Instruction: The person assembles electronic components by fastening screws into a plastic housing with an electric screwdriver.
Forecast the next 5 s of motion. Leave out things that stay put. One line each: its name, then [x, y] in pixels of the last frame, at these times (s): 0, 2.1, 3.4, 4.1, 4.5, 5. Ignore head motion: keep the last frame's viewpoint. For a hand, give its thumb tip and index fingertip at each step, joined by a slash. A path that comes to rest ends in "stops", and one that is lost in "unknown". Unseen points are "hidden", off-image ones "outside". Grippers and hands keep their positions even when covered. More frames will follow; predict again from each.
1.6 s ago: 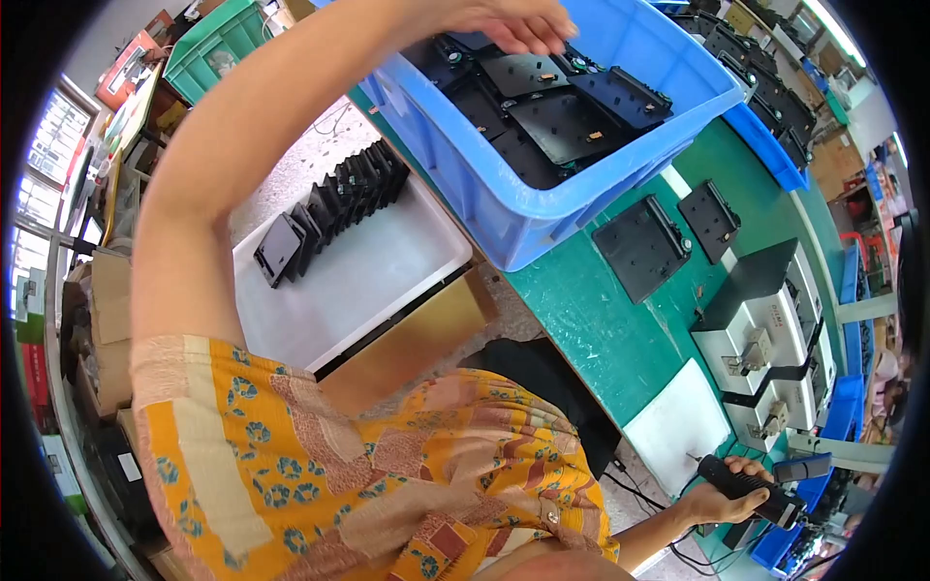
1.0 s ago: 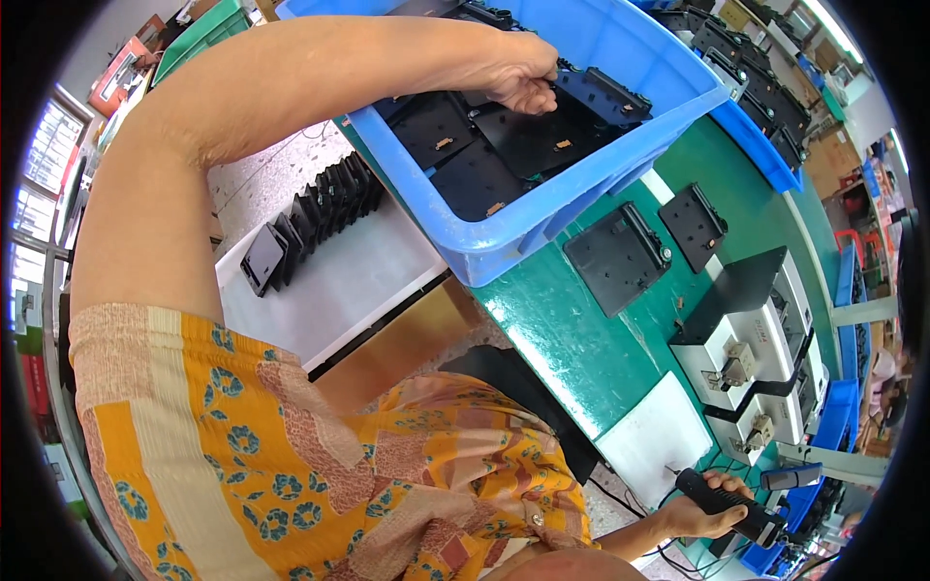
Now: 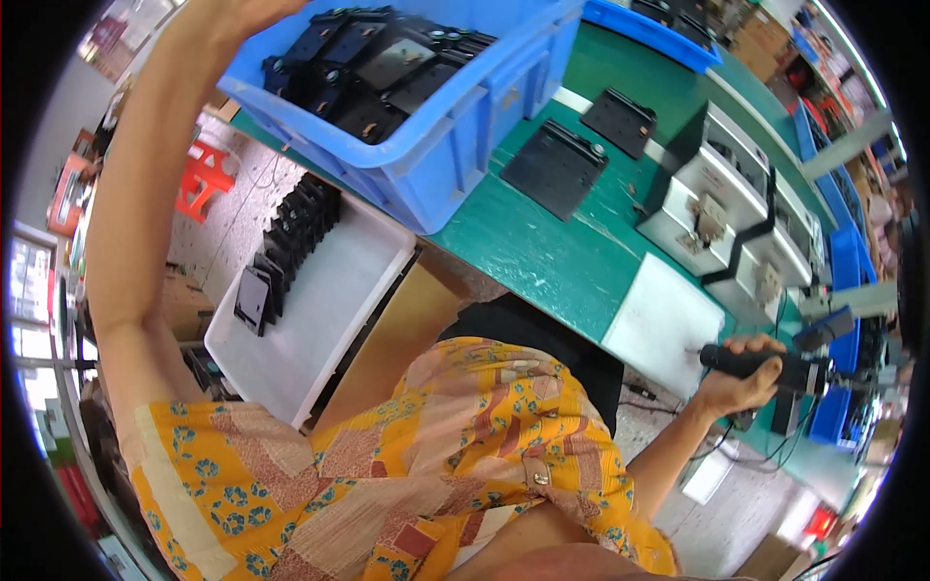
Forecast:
left hand: outside [646, 330]/[663, 330] [646, 344]/[672, 348] [655, 340]/[671, 339] [658, 339]/[670, 338] [663, 346]/[671, 342]
right hand: [774, 363]/[771, 342] [776, 442]/[775, 366] [770, 443]/[772, 373] [774, 446]/[774, 372] [773, 443]/[772, 371] [772, 434]/[770, 362]

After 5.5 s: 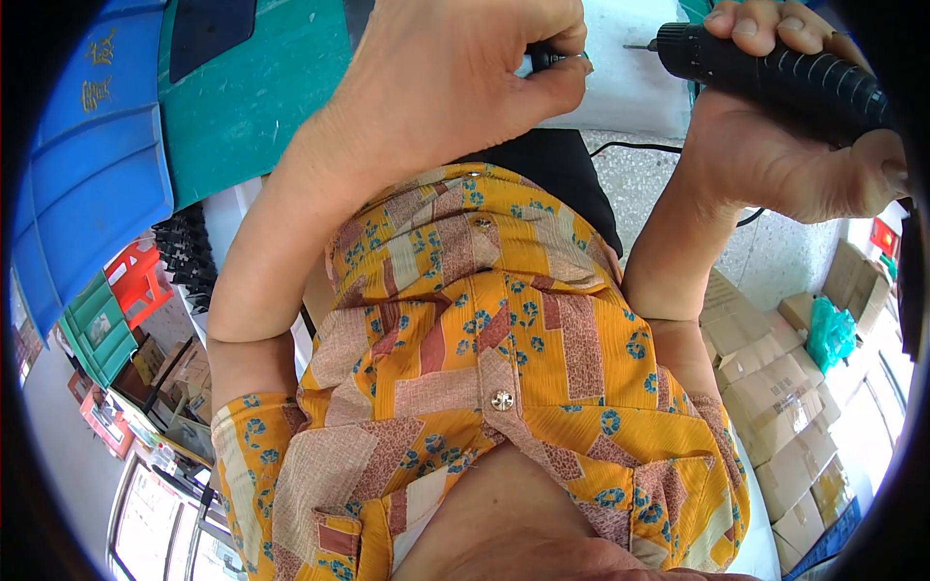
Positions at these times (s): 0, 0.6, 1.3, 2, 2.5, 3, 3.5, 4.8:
black electric screwdriver: [777, 76] [779, 77] [777, 75] [831, 106] hidden hidden hidden [819, 75]
black plastic housing plate: [487, 29] [489, 30] [490, 28] [457, 38] [468, 33] [483, 39] [507, 32] [472, 23]
left hand: [550, 63]/[548, 52] [492, 78]/[509, 62] [548, 95]/[547, 117] [539, 100]/[553, 83] [561, 92]/[571, 79] [575, 98]/[578, 84] [603, 101]/[606, 86] [541, 107]/[559, 83]
right hand: [863, 225]/[818, 68] [863, 225]/[813, 60] [865, 228]/[813, 62] [872, 221]/[818, 40] unknown

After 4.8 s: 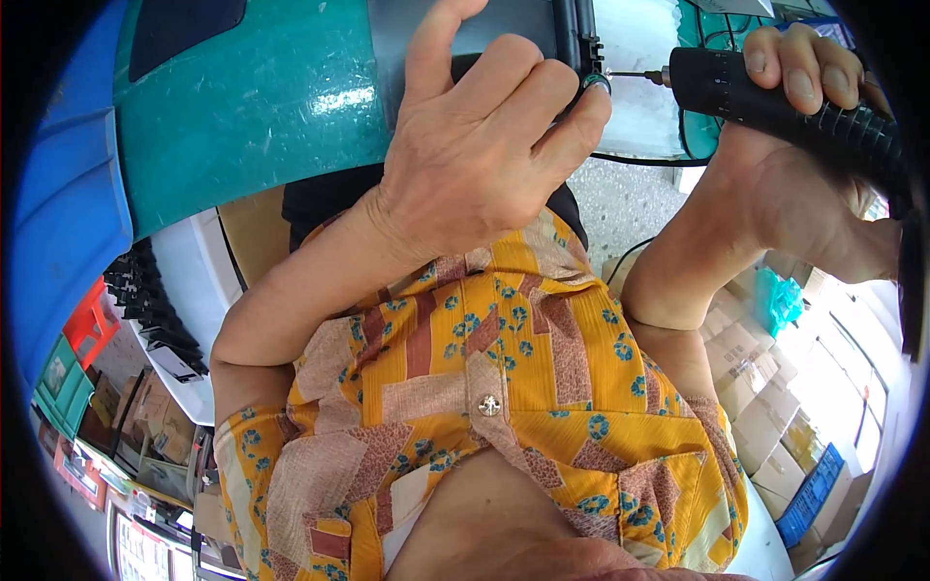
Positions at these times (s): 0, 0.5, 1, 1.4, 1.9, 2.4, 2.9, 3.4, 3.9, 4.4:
black electric screwdriver: [792, 110] [785, 101] [771, 99] [833, 149] hidden hidden hidden hidden hidden hidden
black plastic housing plate: [487, 36] [485, 40] [485, 43] [492, 39] [500, 46] [504, 48] [506, 44] [495, 36] [509, 52] [511, 56]
left hand: [549, 126]/[567, 104] [550, 123]/[568, 104] [554, 132]/[566, 107] [564, 138]/[595, 106] [579, 140]/[590, 121] [583, 144]/[589, 130] [588, 143]/[591, 129] [558, 138]/[596, 101] [562, 82]/[619, 83] [565, 85]/[618, 81]
right hand: [872, 351]/[883, 195] [868, 338]/[871, 158] [852, 377]/[852, 131] unknown

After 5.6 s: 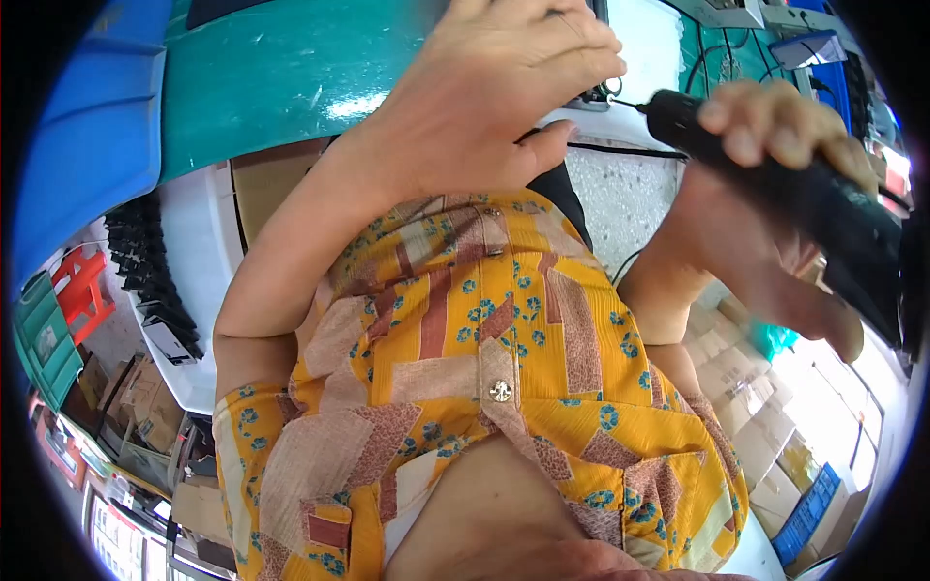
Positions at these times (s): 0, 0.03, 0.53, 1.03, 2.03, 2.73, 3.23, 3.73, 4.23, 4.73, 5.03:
black electric screwdriver: [777, 177] [782, 185] [762, 150] [749, 148] hidden hidden hidden [784, 125] [730, 109] [726, 106] [717, 101]
left hand: [563, 70]/[619, 64] [568, 60]/[619, 58] [488, 77]/[511, 68] [493, 80]/[507, 72] [503, 109]/[521, 91] [499, 105]/[515, 89] [495, 104]/[506, 85] [513, 98]/[531, 76] [497, 98]/[515, 79] [508, 96]/[516, 78] [508, 99]/[516, 79]
right hand: [828, 399]/[853, 192] [830, 400]/[860, 199] [829, 316]/[812, 157] [811, 318]/[799, 155] unknown

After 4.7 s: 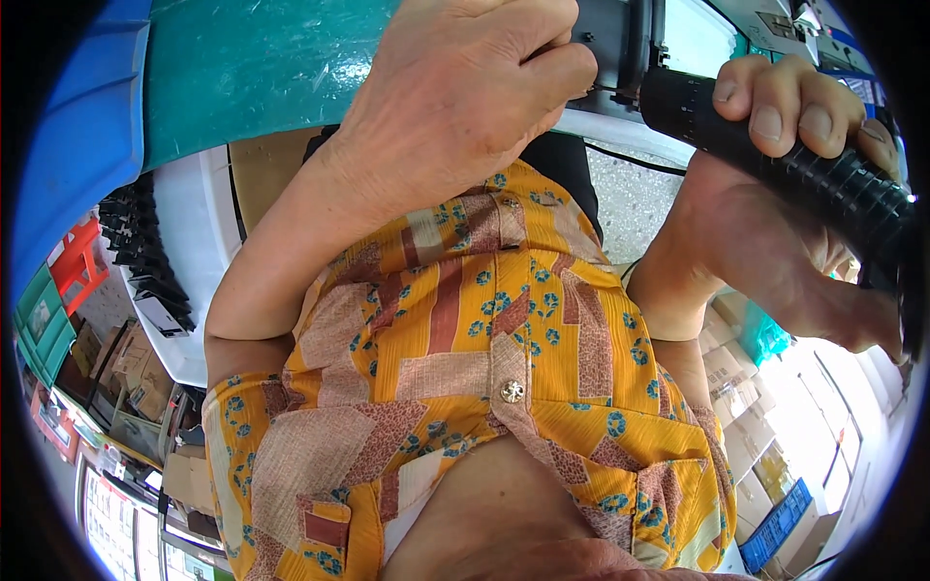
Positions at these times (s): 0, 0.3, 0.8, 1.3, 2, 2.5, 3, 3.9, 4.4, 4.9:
black electric screwdriver: [782, 151] [779, 149] [856, 281] [890, 236] hidden hidden hidden hidden [896, 192] [832, 158]
black plastic housing plate: [578, 41] [578, 40] [592, 27] [561, 19] [551, 26] [559, 18] [570, 16] [563, 13] [584, 21] [602, 31]
left hand: [545, 89]/[559, 72] [545, 92]/[559, 73] [566, 102]/[588, 79] [532, 83]/[545, 73] [517, 102]/[535, 86] [520, 87]/[536, 72] [531, 81]/[545, 70] [522, 77]/[539, 62] [539, 88]/[562, 66] [540, 82]/[567, 52]
right hand: [833, 430]/[898, 246] [805, 463]/[893, 260] [759, 497]/[899, 212] unknown

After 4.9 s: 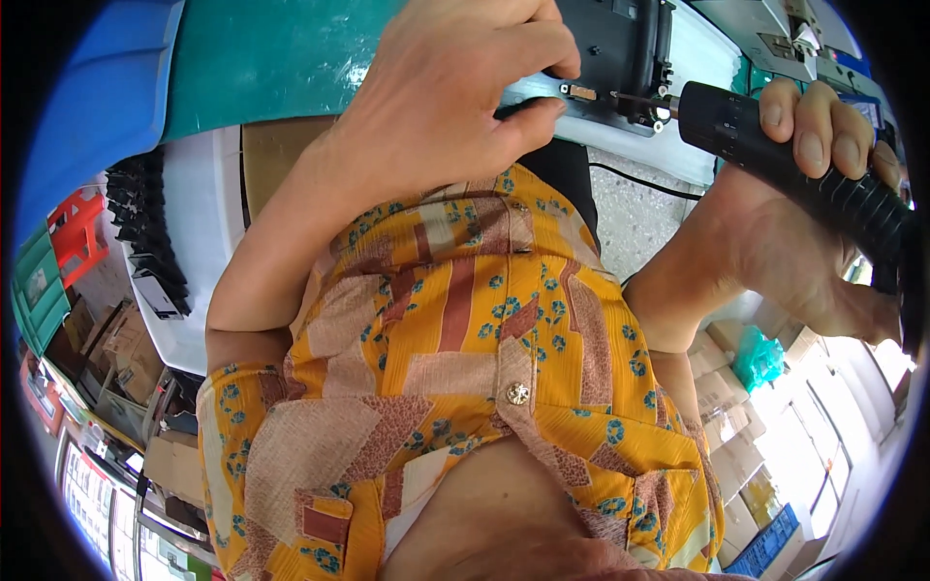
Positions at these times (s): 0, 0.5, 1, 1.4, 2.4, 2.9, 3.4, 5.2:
black electric screwdriver: [796, 157] [769, 148] [755, 139] [742, 126] [800, 196] [798, 197] [765, 178] [738, 129]
black plastic housing plate: [589, 51] [590, 56] [589, 54] [583, 51] [587, 45] [571, 43] [572, 49] [571, 59]
left hand: [532, 94]/[556, 68] [537, 99]/[550, 70] [546, 105]/[554, 72] [549, 105]/[557, 71] [550, 95]/[567, 71] [551, 67]/[549, 60] [531, 70]/[535, 63] [525, 89]/[535, 69]
right hand: [885, 363]/[885, 188] [853, 409]/[883, 224] [816, 493]/[885, 287] [786, 545]/[869, 379] [818, 417]/[820, 102] [832, 370]/[862, 223] [822, 375]/[848, 221] [823, 417]/[863, 205]

